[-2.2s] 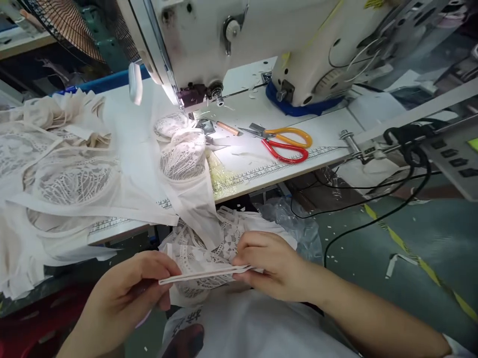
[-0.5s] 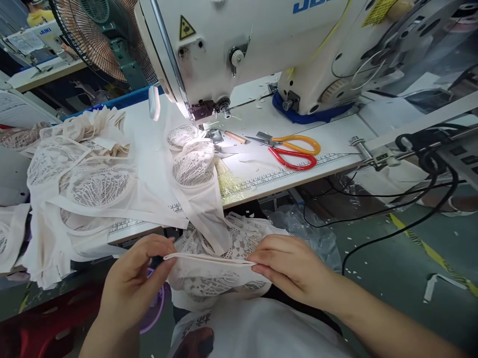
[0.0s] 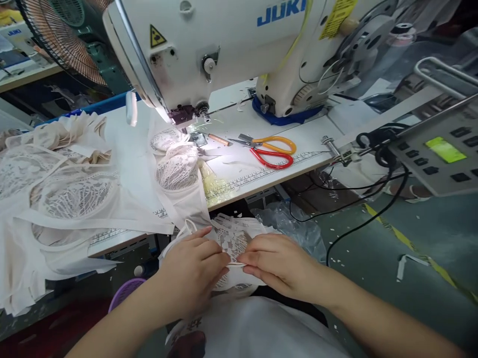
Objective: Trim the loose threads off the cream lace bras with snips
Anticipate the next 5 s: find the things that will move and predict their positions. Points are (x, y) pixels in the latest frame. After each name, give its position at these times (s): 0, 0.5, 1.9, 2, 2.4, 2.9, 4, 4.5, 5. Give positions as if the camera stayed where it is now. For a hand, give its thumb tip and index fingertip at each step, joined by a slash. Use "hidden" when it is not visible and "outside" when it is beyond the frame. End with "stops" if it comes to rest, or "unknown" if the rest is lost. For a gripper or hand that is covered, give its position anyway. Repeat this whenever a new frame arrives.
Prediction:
cream lace bra: (232, 273) (219, 274) (213, 280) (212, 282) (207, 275) (186, 240) (211, 272) (209, 277) (205, 298)
left hand: (225, 262)/(233, 265) (203, 261)/(207, 271) (180, 280)/(181, 286) (181, 278)/(181, 283) (191, 255)/(190, 264) (134, 300)/(163, 278) (185, 312)/(199, 303) (182, 322)/(197, 310) (184, 275)/(186, 285)
right hand: (245, 266)/(239, 265) (258, 271)/(251, 253) (257, 243)/(252, 234) (261, 246)/(256, 243) (259, 239)/(263, 243) (268, 236)/(261, 241) (272, 279)/(265, 285) (281, 286)/(274, 297) (261, 267)/(261, 262)

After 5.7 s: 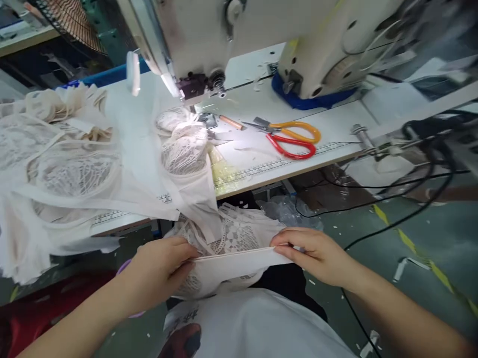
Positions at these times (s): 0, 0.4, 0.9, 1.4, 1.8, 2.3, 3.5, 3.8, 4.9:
cream lace bra: (217, 271) (217, 265) (220, 262) (223, 269) (223, 268) (223, 269) (181, 291) (178, 297) (171, 228)
left hand: (187, 261)/(194, 269) (191, 252)/(198, 258) (196, 253)/(203, 258) (195, 263)/(202, 267) (189, 270)/(199, 272) (191, 261)/(198, 265) (158, 272)/(160, 271) (157, 275)/(152, 275) (105, 204)/(103, 212)
right hand: (275, 246)/(270, 252) (276, 238)/(274, 246) (284, 237)/(280, 245) (283, 255)/(279, 257) (285, 248)/(281, 252) (285, 245)/(279, 250) (211, 266)/(211, 271) (217, 270)/(222, 282) (227, 206)/(220, 207)

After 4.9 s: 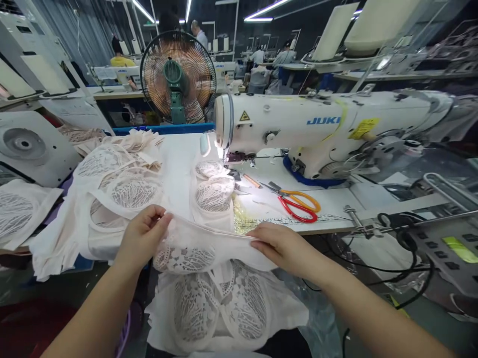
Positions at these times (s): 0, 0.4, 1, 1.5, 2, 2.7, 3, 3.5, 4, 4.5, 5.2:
cream lace bra: (209, 249) (172, 220) (178, 211) (184, 209) (185, 209) (146, 177) (162, 201) (169, 210) (186, 201) (192, 200) (190, 200)
cream lace bra: (214, 196) (214, 196) (214, 196) (214, 196) (214, 196) (186, 173) (187, 163) stops
left hand: (172, 216)/(165, 221) (115, 175)/(109, 181) (132, 251)/(137, 245) (181, 236)/(187, 233) (175, 232)/(181, 230) (123, 139)/(132, 140) (147, 188)/(164, 182) (156, 180)/(163, 185) (183, 222)/(189, 219) (182, 219)/(185, 221) (184, 219)/(188, 220)
right hand: (254, 243)/(246, 243) (238, 202)/(232, 207) (237, 222)/(230, 224) (247, 241)/(238, 230) (253, 239)/(246, 235) (146, 246)/(160, 218) (180, 208)/(193, 193) (201, 185)/(197, 190) (250, 219)/(238, 216) (253, 220)/(249, 222) (250, 217)/(251, 218)

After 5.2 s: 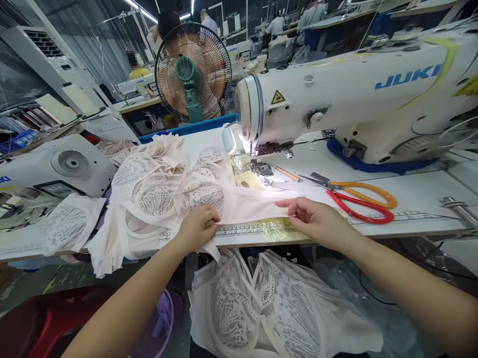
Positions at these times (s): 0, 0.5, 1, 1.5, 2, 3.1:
cream lace bra: (218, 202) (224, 204) (224, 205) (226, 202) (228, 200) (228, 198)
left hand: (214, 223)/(218, 224) (216, 226)/(225, 228) (214, 232)/(224, 228) (213, 233)/(223, 226) (209, 228)/(222, 223) (208, 227)/(221, 224)
right hand: (292, 219)/(294, 220) (296, 216)/(293, 223) (298, 221)/(295, 227) (297, 216)/(293, 220) (299, 214)/(297, 218) (298, 211)/(297, 215)

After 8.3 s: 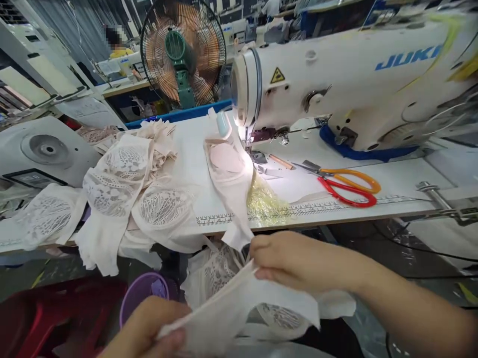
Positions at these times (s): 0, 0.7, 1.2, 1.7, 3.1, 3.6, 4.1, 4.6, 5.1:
cream lace bra: (239, 308) (244, 298) (252, 291) (254, 294) (239, 289) (236, 302) (231, 300) (228, 311) (226, 311)
red and yellow handled scissors: (341, 184) (341, 184) (341, 184) (341, 184) (350, 176) (317, 226) (302, 269) (282, 323) (277, 324)
left hand: (177, 324)/(188, 314) (234, 290)/(241, 282) (242, 269)/(245, 284) (251, 267)/(234, 288) (230, 268)/(225, 277) (236, 273)/(230, 284) (233, 274)/(228, 284) (234, 277)/(227, 292) (231, 278)/(225, 294)
right hand: (256, 276)/(264, 285) (251, 282)/(267, 292) (253, 257)/(245, 262) (249, 262)/(246, 265) (357, 189)/(355, 181) (298, 231)/(302, 225) unknown

